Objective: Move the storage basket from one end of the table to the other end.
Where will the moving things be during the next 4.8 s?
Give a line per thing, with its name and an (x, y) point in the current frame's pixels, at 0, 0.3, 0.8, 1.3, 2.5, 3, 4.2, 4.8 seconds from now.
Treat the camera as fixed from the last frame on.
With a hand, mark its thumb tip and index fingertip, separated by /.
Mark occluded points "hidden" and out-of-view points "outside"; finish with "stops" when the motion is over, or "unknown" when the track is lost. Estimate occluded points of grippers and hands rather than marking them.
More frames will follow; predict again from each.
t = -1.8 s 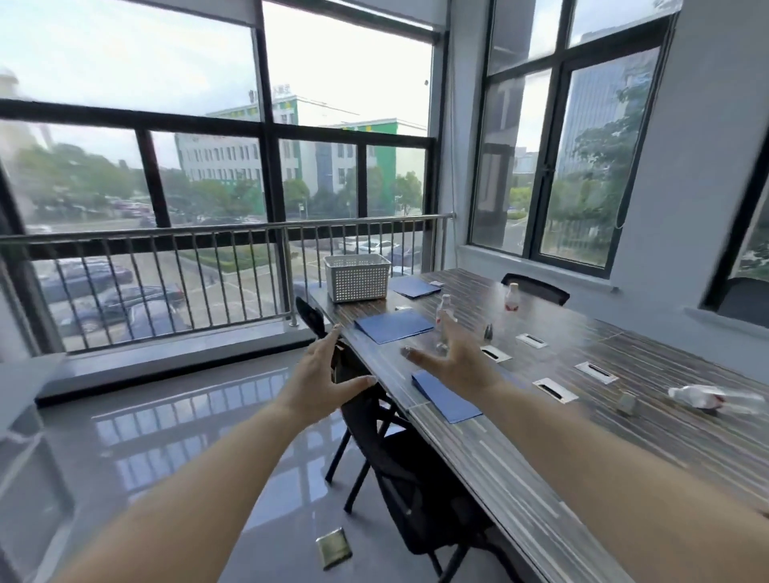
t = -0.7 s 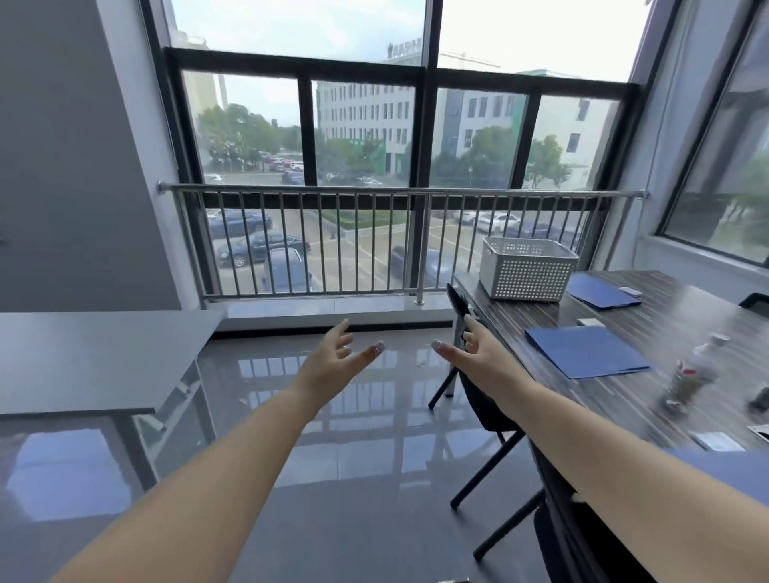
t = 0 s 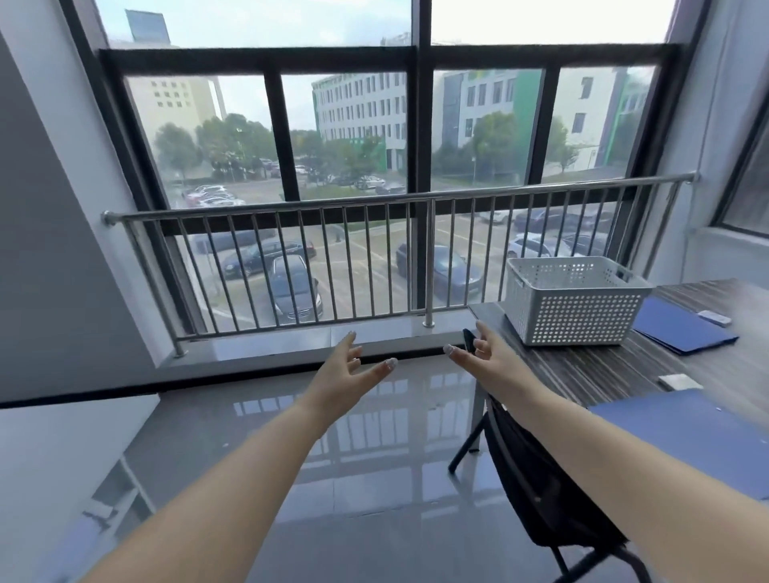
white perforated storage basket: (576, 302) (576, 302) (576, 302) (576, 302) (568, 302) (577, 304) (386, 436) outside
left hand: (393, 358)/(355, 326) (424, 315)/(395, 297) (439, 263)/(430, 253) (465, 256)/(459, 252) (520, 267)/(535, 265) (527, 264)/(543, 263) (423, 361)/(411, 362) (461, 479)/(446, 492)
right hand: (443, 347)/(474, 318) (472, 317)/(499, 300) (479, 271)/(512, 274) (515, 274)/(544, 282) (547, 295)/(564, 290) (534, 296)/(554, 283) (311, 395)/(329, 388) (293, 528)/(313, 552)

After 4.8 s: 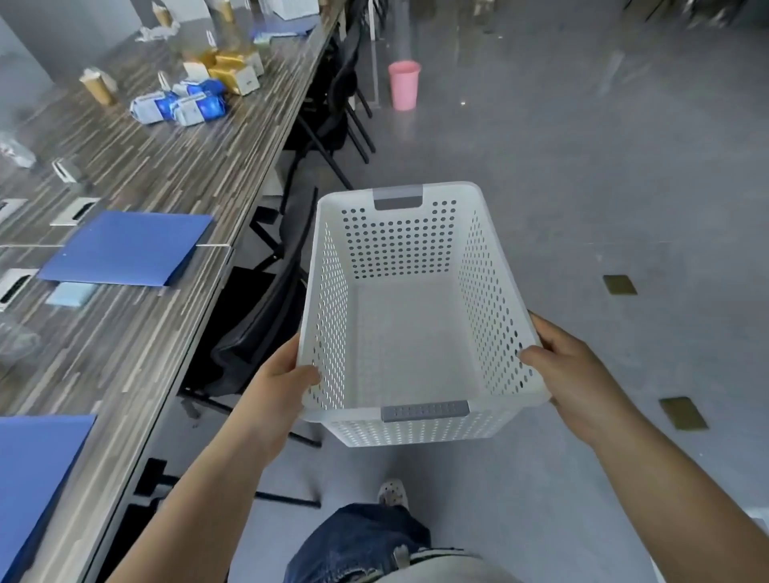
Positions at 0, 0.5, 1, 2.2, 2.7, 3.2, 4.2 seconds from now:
white perforated storage basket: (417, 313) (429, 212) (412, 121) (272, 89) (241, 91) (189, 107) (143, 120)
left hand: (317, 381)/(346, 343) (357, 247)/(377, 220) (385, 151)/(392, 127) (274, 102)/(264, 81) (263, 91)/(246, 67) (203, 106)/(184, 90) (143, 109)/(135, 106)
right hand: (523, 356)/(494, 308) (511, 235)/(494, 193) (481, 110)/(459, 86) (319, 62)/(300, 41) (280, 59)/(261, 42) (232, 73)/(211, 62) (181, 80)/(163, 73)

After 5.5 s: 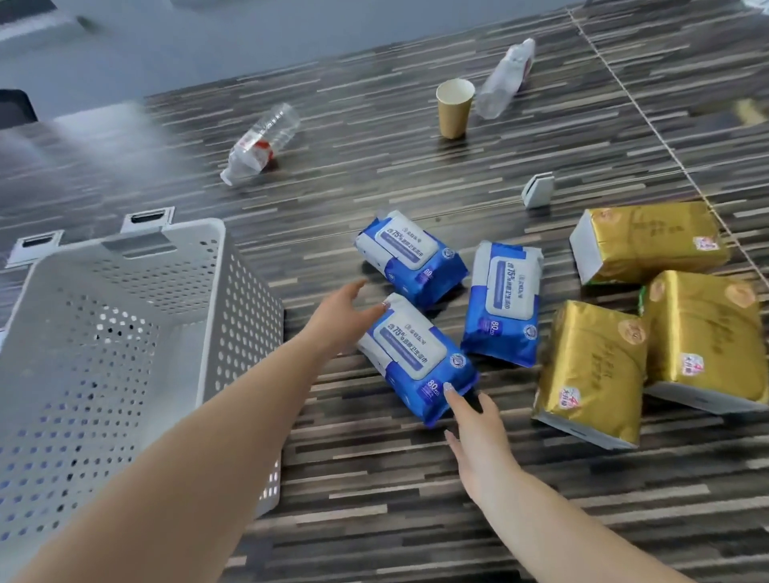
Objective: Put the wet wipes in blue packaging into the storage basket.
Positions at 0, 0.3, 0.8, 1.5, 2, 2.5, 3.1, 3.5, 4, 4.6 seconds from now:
blue wet wipes pack: (416, 358) (419, 357) (417, 334) (276, 307) (103, 330) (87, 366) (171, 334) (192, 328) (198, 330) (177, 333)
left hand: (388, 302)/(363, 274) (396, 319)/(370, 300) (389, 294)/(375, 290) (154, 260)/(179, 278) outside (63, 361)/(95, 362) (155, 326)/(173, 334) (180, 324)/(187, 327) (184, 329)/(188, 336) (145, 325)/(156, 333)
right hand: (444, 387)/(474, 386) (436, 371)/(454, 375) (434, 344)/(457, 340) (313, 319)/(350, 270) (156, 321)/(189, 290) (110, 348)/(127, 325) (193, 316)/(202, 306) (215, 315)/(215, 308) (217, 322)/(213, 311) (182, 307)/(220, 289)

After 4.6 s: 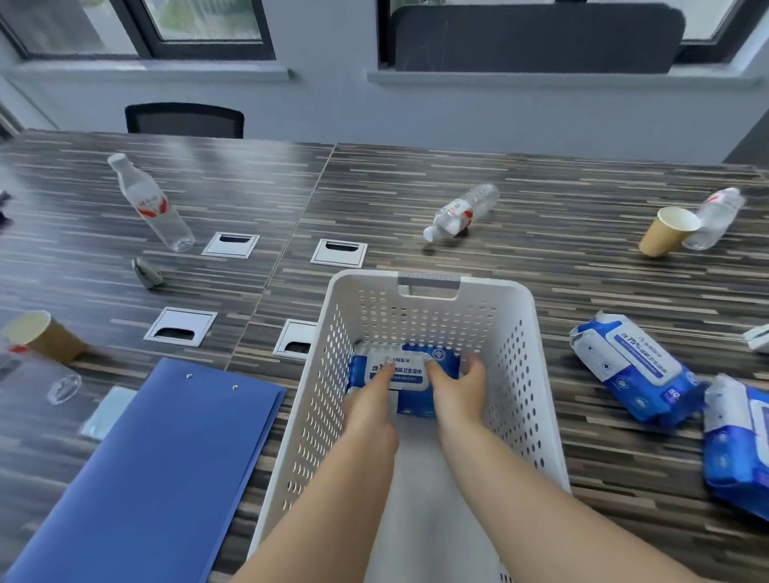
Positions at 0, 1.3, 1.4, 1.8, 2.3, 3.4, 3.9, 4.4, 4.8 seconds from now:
blue wet wipes pack: (637, 369) (637, 369) (637, 369) (637, 369) (633, 366) (737, 466) outside outside outside
left hand: (395, 364)/(381, 371) (729, 376)/(655, 361) (698, 363)/(633, 354) (632, 338)/(569, 334) (608, 330)/(549, 327) (647, 437)/(653, 440) (653, 472)/(667, 477) (656, 473)/(676, 477) (639, 454)/(636, 441)
right hand: (430, 356)/(457, 346) outside (754, 424)/(745, 411) (691, 388)/(697, 405) (664, 376)/(691, 395) outside outside outside outside

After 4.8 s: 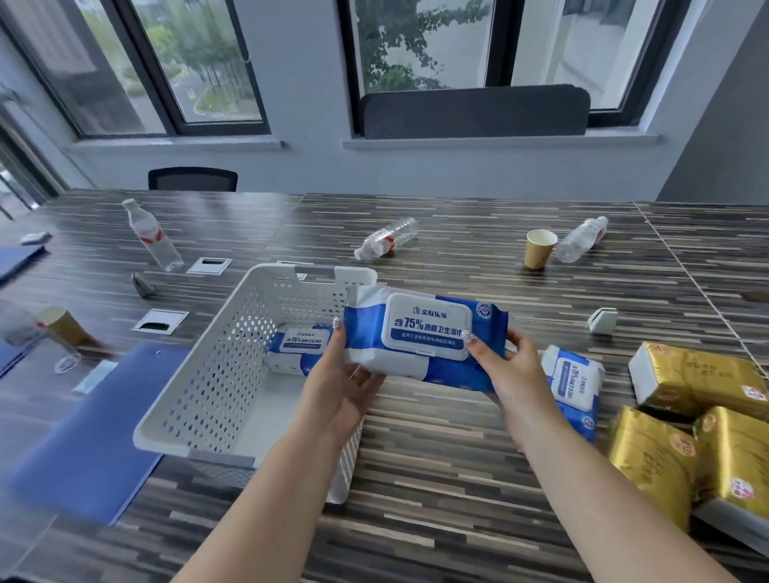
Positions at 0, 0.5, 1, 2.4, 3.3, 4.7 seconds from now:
blue wet wipes pack: (425, 338) (280, 314) (276, 369) (292, 389) stops
left hand: (347, 324)/(369, 330) (245, 315)/(254, 319) (253, 355)/(255, 369) (272, 385)/(273, 393) (282, 305)/(292, 299) (545, 352)/(533, 358)
right hand: (459, 332)/(490, 326) (308, 307)/(350, 299) (294, 361)/(324, 365) (300, 385)/(322, 385) (319, 313)/(324, 303) (562, 378)/(579, 368)

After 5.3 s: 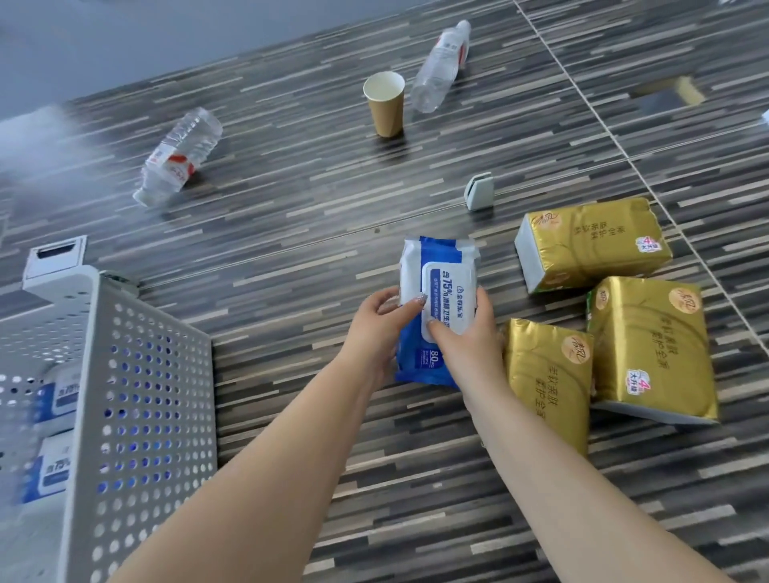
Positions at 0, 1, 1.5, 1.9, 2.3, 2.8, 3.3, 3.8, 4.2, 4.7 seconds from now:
blue wet wipes pack: (437, 309) (297, 404) (292, 456) (278, 451) (216, 456) outside outside (79, 540) (100, 539) (112, 538)
left hand: (421, 297)/(405, 290) (184, 478)/(244, 417) (153, 499)/(195, 496) (110, 510)/(159, 495) (32, 570)/(60, 555) outside outside outside (23, 582)/(22, 546) (37, 574)/(40, 542)
right hand: (422, 318)/(459, 286) (346, 464)/(353, 384) (371, 446)/(340, 425) (387, 406)/(356, 421) (339, 418)/(298, 435) outside/(28, 512) outside (27, 558)/(92, 524) (52, 567)/(130, 518) (70, 552)/(137, 511)

